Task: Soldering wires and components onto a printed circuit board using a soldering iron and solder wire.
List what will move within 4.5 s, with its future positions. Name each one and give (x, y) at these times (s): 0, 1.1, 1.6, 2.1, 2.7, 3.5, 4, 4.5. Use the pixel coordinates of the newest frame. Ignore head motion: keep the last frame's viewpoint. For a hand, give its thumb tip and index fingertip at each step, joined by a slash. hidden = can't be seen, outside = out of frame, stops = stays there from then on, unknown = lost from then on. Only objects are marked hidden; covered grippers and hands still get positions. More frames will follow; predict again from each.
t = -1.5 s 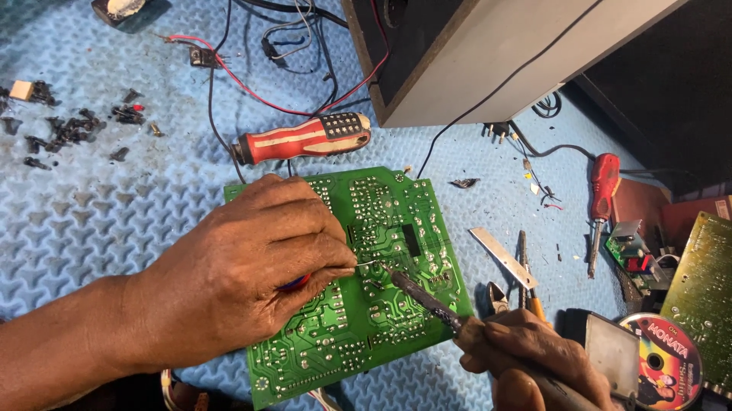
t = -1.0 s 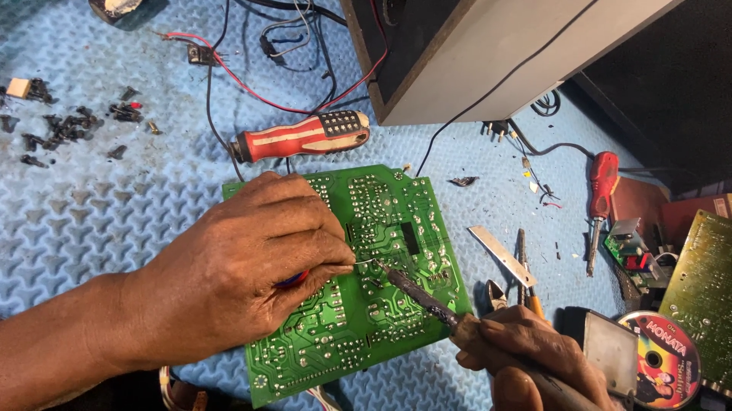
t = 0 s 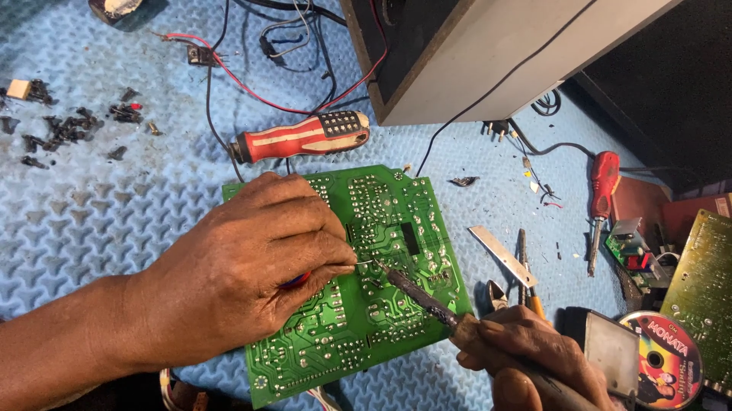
soldering iron with wooden handle: (470, 332) (471, 330) (549, 309) (514, 282) (513, 283) (508, 297) (507, 302) (511, 305)
red and blue solder wire spool: (295, 280) (297, 277) (279, 246) (255, 200) (233, 174) (247, 161) (250, 153) (234, 151)
large green printed circuit board: (347, 281) (347, 281) (347, 281) (358, 288) (363, 294) (371, 307) (358, 302) (367, 306)
left hand: (357, 270)/(354, 261) (359, 266)/(355, 260) (352, 240)/(345, 228) (322, 191)/(319, 190) (301, 169)/(307, 163) (307, 171)/(315, 155) (301, 176)/(307, 171) (291, 186)/(304, 184)
right hand: (509, 381)/(492, 321) (515, 372)/(492, 319) (608, 380)/(591, 316) (456, 315)/(503, 290) (457, 313)/(507, 285) (455, 324)/(496, 303) (452, 327)/(494, 300) (468, 334)/(497, 303)

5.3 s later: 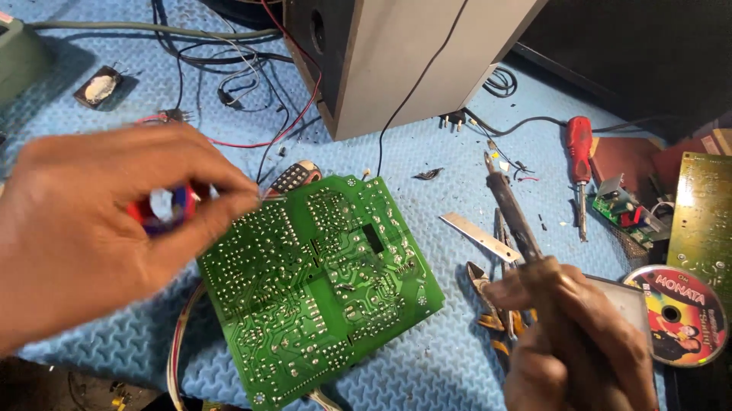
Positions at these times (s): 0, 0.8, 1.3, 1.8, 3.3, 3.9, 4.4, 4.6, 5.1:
soldering iron with wooden handle: (544, 280) (537, 292) (542, 270) (494, 321) (451, 325) stops
red and blue solder wire spool: (162, 208) (300, 287) (300, 287) (302, 298) (305, 306) (304, 305) (303, 304) stops
left hand: (257, 196)/(255, 198) (342, 279)/(323, 285) (351, 274)/(350, 274) (332, 292)/(320, 294) (333, 291)/(318, 297) (333, 287)/(320, 295) (335, 290)/(320, 294) (333, 289)/(317, 296) (332, 286)/(309, 298)
right hand: (536, 324)/(559, 264) (570, 346)/(567, 286) (526, 323)/(578, 279) (535, 321)/(520, 305) (479, 350)/(464, 313) (472, 343)/(454, 317) (474, 350)/(458, 313) (473, 340)/(462, 311) (475, 350)/(460, 314)

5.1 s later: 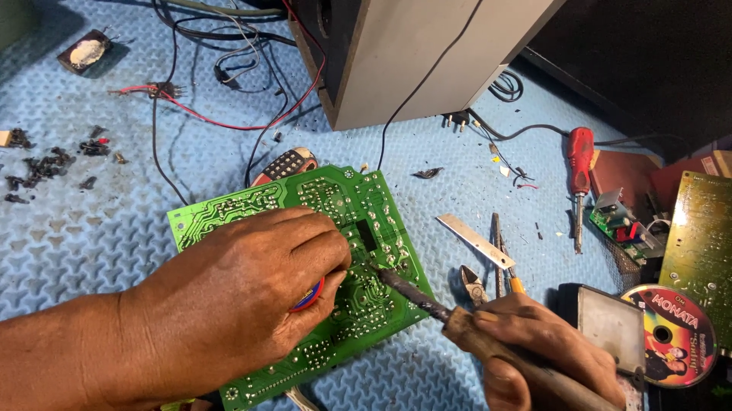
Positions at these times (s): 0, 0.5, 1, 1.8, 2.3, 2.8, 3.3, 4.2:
soldering iron with wooden handle: (467, 329) (477, 329) (472, 323) (471, 319) (492, 334) (482, 333) stops
red and blue solder wire spool: (307, 293) (309, 298) (312, 297) (314, 297) (310, 299) (325, 304) stops
left hand: (343, 279)/(319, 290) (339, 286)/(325, 293) (341, 288)/(331, 290) (340, 284)/(328, 289) (347, 285)/(336, 292) (355, 294)/(341, 295) (354, 292)/(341, 293) (356, 288)/(341, 291)
right hand: (495, 355)/(476, 316) (518, 352)/(488, 314) (511, 336)/(485, 306) (506, 331)/(488, 304) (538, 346)/(504, 321) (518, 334)/(491, 320) (516, 333)/(485, 322) (515, 341)/(490, 320)

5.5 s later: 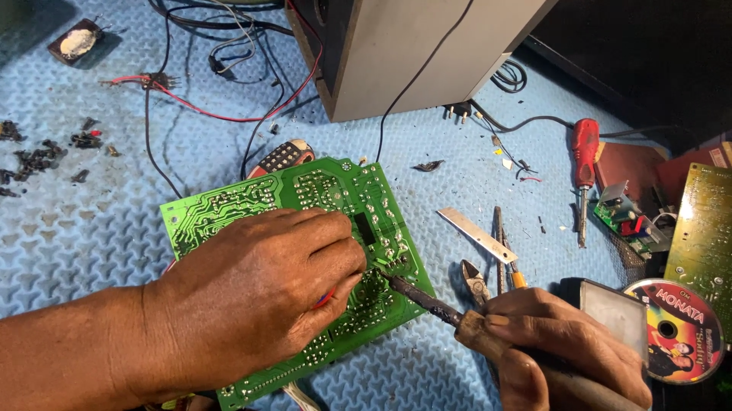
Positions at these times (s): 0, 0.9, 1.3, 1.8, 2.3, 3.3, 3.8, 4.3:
soldering iron with wooden handle: (479, 332) (480, 305) (478, 305) (478, 305) (477, 305) (475, 304) (489, 296) (534, 293)
red and blue solder wire spool: (324, 299) (319, 278) (318, 277) (321, 278) (325, 278) (327, 275) (324, 267) (362, 323)
left hand: (355, 286)/(334, 289) (350, 260)/(334, 269) (351, 262)/(339, 266) (350, 261)/(338, 266) (346, 267)/(334, 273) (354, 259)/(343, 264) (359, 245)/(347, 253) (415, 325)/(405, 329)
right hand: (518, 340)/(490, 325) (517, 314)/(505, 300) (516, 310)/(503, 299) (514, 313)/(501, 299) (513, 317)/(502, 299) (511, 315)/(494, 300) (523, 320)/(511, 293) (490, 359)/(558, 327)

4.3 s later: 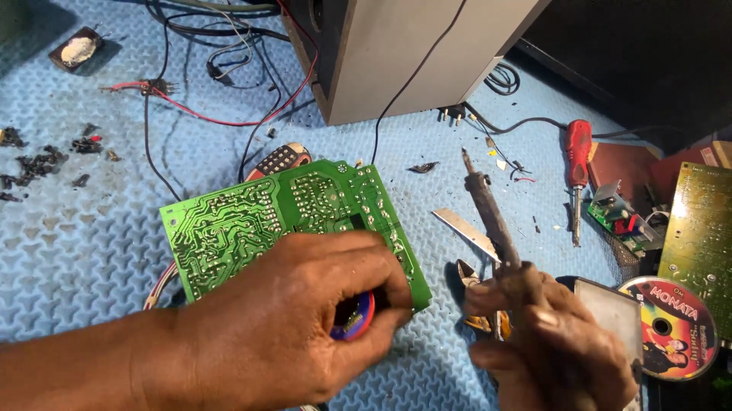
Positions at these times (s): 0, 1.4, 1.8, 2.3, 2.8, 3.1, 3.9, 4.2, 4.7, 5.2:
soldering iron with wooden handle: (520, 285) (498, 294) (505, 282) (516, 308) (492, 340) (476, 331) (464, 323) stops
red and blue solder wire spool: (351, 315) (362, 304) (342, 284) (284, 245) (293, 270) (297, 270) (295, 265) stops
left hand: (403, 317)/(393, 320) (395, 317)/(403, 306) (411, 297)/(391, 294) (343, 243)/(340, 242) (339, 267)/(324, 279) (337, 269)/(319, 282) (333, 261)/(316, 276) stops
right hand: (478, 351)/(543, 317) (456, 330)/(494, 322) (463, 319)/(502, 298) (539, 321)/(516, 305) (499, 367)/(501, 321) (510, 342)/(473, 320) (509, 338)/(463, 315) (501, 341)/(465, 312) (504, 345)/(461, 311) (502, 348)/(459, 311)

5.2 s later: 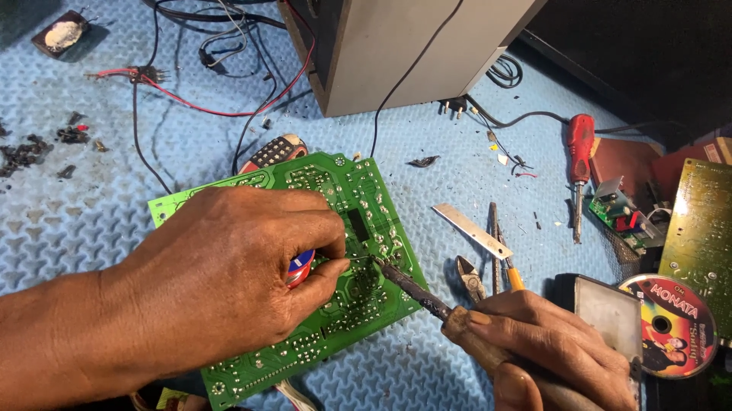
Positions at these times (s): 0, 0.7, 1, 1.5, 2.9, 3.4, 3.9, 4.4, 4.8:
soldering iron with wooden handle: (464, 329) (500, 345) (487, 346) (480, 343) (473, 345) stops
red and blue solder wire spool: (299, 267) (300, 281) stops
left hand: (338, 262)/(320, 278) (344, 276)/(325, 289) stops
right hand: (510, 359)/(464, 318) (541, 381)/(528, 330) (497, 369)/(482, 335) (513, 349)/(491, 336) (503, 368)/(483, 346) (498, 390)/(479, 347) (484, 372)/(472, 355) (485, 381)/(468, 358) (487, 372)/(470, 357)

